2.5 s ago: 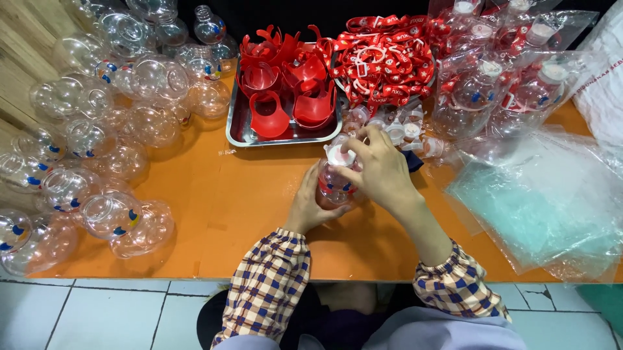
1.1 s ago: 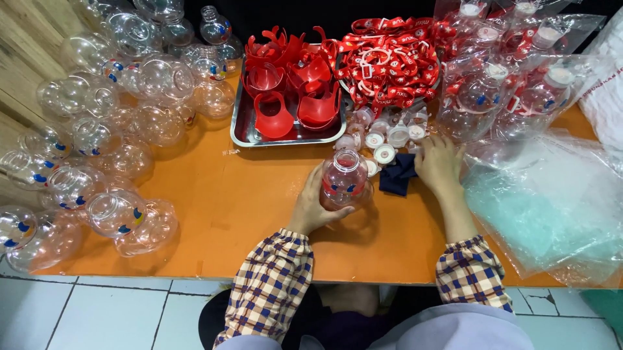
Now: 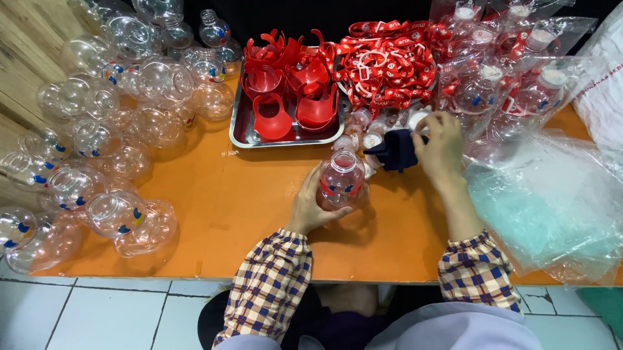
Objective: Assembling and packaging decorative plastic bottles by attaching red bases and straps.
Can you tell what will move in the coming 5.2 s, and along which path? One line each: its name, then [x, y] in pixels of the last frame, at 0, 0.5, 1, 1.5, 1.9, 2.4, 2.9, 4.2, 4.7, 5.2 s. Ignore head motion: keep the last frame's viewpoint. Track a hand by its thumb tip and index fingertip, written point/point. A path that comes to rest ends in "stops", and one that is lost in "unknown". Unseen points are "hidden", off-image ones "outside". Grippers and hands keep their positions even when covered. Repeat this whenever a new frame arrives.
clear plastic bottle with red base: [342, 182] [340, 181] [332, 185] [327, 188] [332, 185] [331, 188] [335, 186] [309, 165] [305, 160] [305, 160]
white bottle cap with ears: [419, 122] [369, 134] [337, 158] [338, 158] [339, 158] [340, 160] [340, 158] [308, 139] [301, 136] [301, 136]
dark blue cloth: [396, 151] [433, 191] stops
left hand: [353, 211]/[326, 164] [352, 210]/[325, 164] [352, 210]/[325, 163] [348, 210]/[324, 164] [352, 209]/[324, 163] [351, 212]/[325, 164] [350, 212]/[323, 162] [326, 189]/[291, 158] [321, 196]/[292, 169] [368, 207]/[366, 178]
right hand: [414, 136]/[421, 133] [369, 150]/[364, 130] [346, 173]/[334, 162] [327, 163]/[342, 163] [333, 171]/[343, 156] [325, 164]/[349, 160] [335, 175]/[334, 148] [371, 176]/[373, 168] [373, 176]/[373, 172] [378, 143]/[385, 129]

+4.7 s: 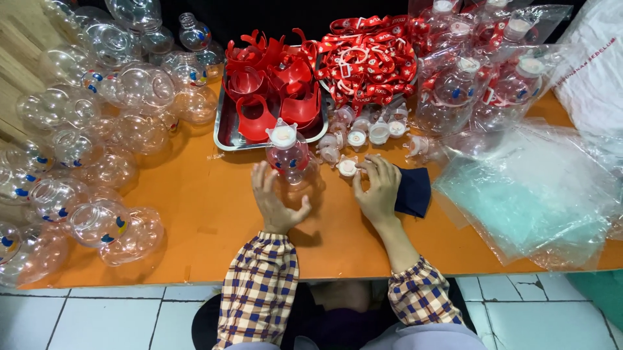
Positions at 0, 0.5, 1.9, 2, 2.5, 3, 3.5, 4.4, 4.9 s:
red strap with white ring: hidden hidden [363, 161] [367, 164] [360, 176] [359, 187] [405, 157] [365, 177] [361, 177]
white bottle cap with ears: [347, 167] [350, 166] hidden hidden hidden hidden hidden [343, 186] [343, 186]
left hand: [307, 195]/[276, 169] [355, 204]/[351, 175] [353, 181]/[345, 145] [351, 185]/[350, 155] [351, 176]/[348, 173] [366, 190]/[357, 182] [359, 196]/[367, 174] [360, 189]/[354, 173] [351, 184]/[355, 172]
right hand: [359, 173]/[358, 168] [363, 140]/[369, 125] [362, 174]/[352, 177] [358, 184]/[351, 187] [396, 154]/[392, 146] [358, 184]/[361, 163] [437, 150]/[439, 147] [381, 169]/[382, 165] [378, 167]/[379, 162]

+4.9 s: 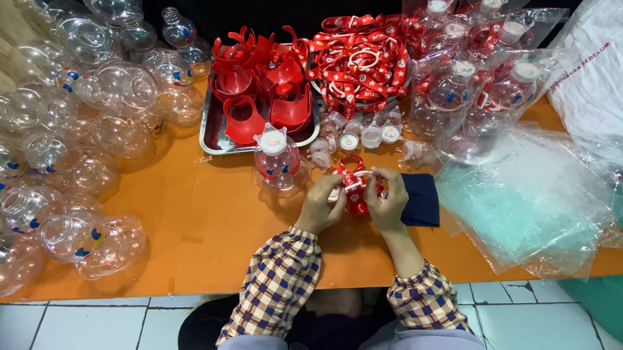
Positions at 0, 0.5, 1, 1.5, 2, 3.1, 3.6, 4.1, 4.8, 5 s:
left hand: [344, 190]/[348, 179] [339, 180]/[335, 165] [333, 197]/[344, 171] [337, 180]/[338, 160] [341, 182]/[340, 165] [341, 178]/[344, 167] [333, 184]/[337, 163] [337, 181]/[339, 165] [340, 184]/[338, 175] [340, 184]/[337, 177]
right hand: [372, 173]/[373, 169] [354, 182]/[356, 185] [341, 196]/[353, 158] [353, 187]/[367, 155] [351, 181]/[364, 152] [354, 178]/[380, 147] [372, 188]/[374, 152] [347, 198]/[342, 166] [340, 187]/[344, 170] [340, 189]/[345, 173]

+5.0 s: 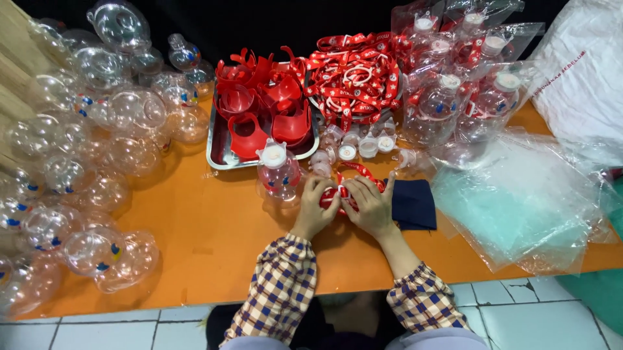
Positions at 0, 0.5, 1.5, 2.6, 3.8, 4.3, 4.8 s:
red strap with white ring: [346, 190] [352, 181] [352, 195] [347, 199] [341, 204] [338, 216] [345, 225]
left hand: [339, 192]/[336, 186] [338, 190]/[335, 184] [321, 209]/[320, 216] [312, 214]/[316, 225] [308, 220]/[311, 228] [305, 232]/[299, 225] [329, 259]/[324, 234]
right hand: [339, 198]/[343, 182] [339, 194]/[342, 180] [324, 216]/[326, 199] [324, 220]/[329, 200] [320, 231]/[319, 203] [336, 223]/[344, 209] [354, 208]/[358, 208]

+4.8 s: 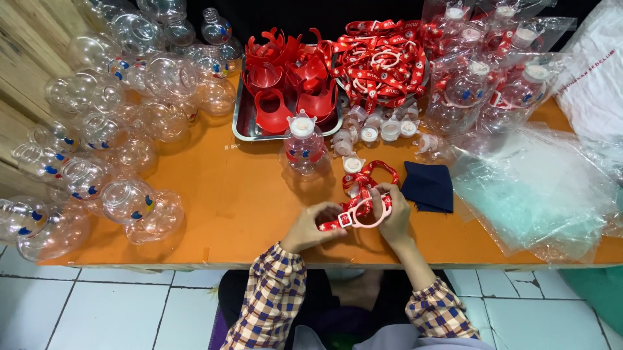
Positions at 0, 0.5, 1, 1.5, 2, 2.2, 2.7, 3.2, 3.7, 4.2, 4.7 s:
red strap with white ring: [362, 204] [352, 200] [352, 184] [334, 198] [332, 218] [332, 219] [330, 202] [325, 205] [336, 202] [340, 188] [347, 192]
white bottle cap with ears: hidden hidden [353, 203] [353, 203] [353, 203] [352, 202] [387, 151] stops
left hand: [345, 235]/[341, 211] [321, 208]/[324, 197] [291, 182]/[291, 168] [271, 188]/[268, 188] [276, 195]/[279, 196] [278, 199]/[282, 200] [280, 207]/[286, 201] [292, 213]/[299, 200] [308, 207]/[306, 195] [284, 179]/[283, 188] [295, 207]/[292, 206]
right hand: [372, 190]/[376, 190] [365, 209]/[362, 189] [424, 167]/[414, 167] [401, 209]/[398, 185] [374, 207]/[375, 195] [359, 202]/[359, 192] [393, 154]/[397, 150] [316, 229]/[313, 179] [352, 205]/[351, 168] [388, 181]/[382, 178] [403, 160]/[406, 163]

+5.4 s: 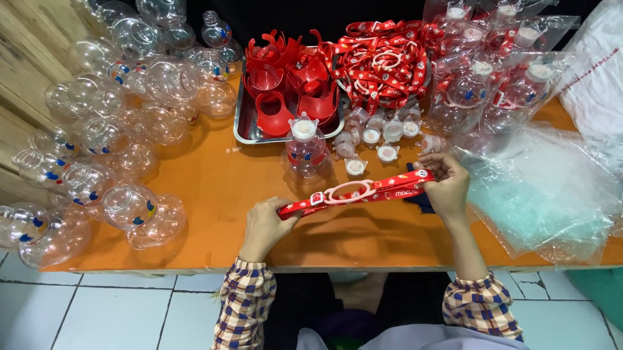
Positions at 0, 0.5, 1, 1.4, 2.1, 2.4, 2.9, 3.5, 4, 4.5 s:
red strap with white ring: [352, 193] [351, 191] [342, 200] [344, 197] [335, 202] [333, 203] [330, 202] [331, 185] [334, 189] [338, 200]
left hand: [296, 218]/[296, 209] [299, 209]/[292, 201] [293, 203]/[285, 202] [293, 202]/[284, 202] [294, 204]/[285, 203] [291, 206]/[287, 204] [289, 189]/[288, 185] [274, 185]/[262, 197] [275, 183]/[267, 192] [284, 207]/[279, 203]
right hand: [416, 165]/[421, 161] [400, 187]/[400, 166] [390, 188]/[385, 187] [405, 176]/[401, 173] [349, 219]/[351, 186] [344, 211]/[343, 199] [362, 212]/[357, 186] [408, 172]/[400, 162] [399, 184]/[401, 173] [398, 199]/[400, 194]

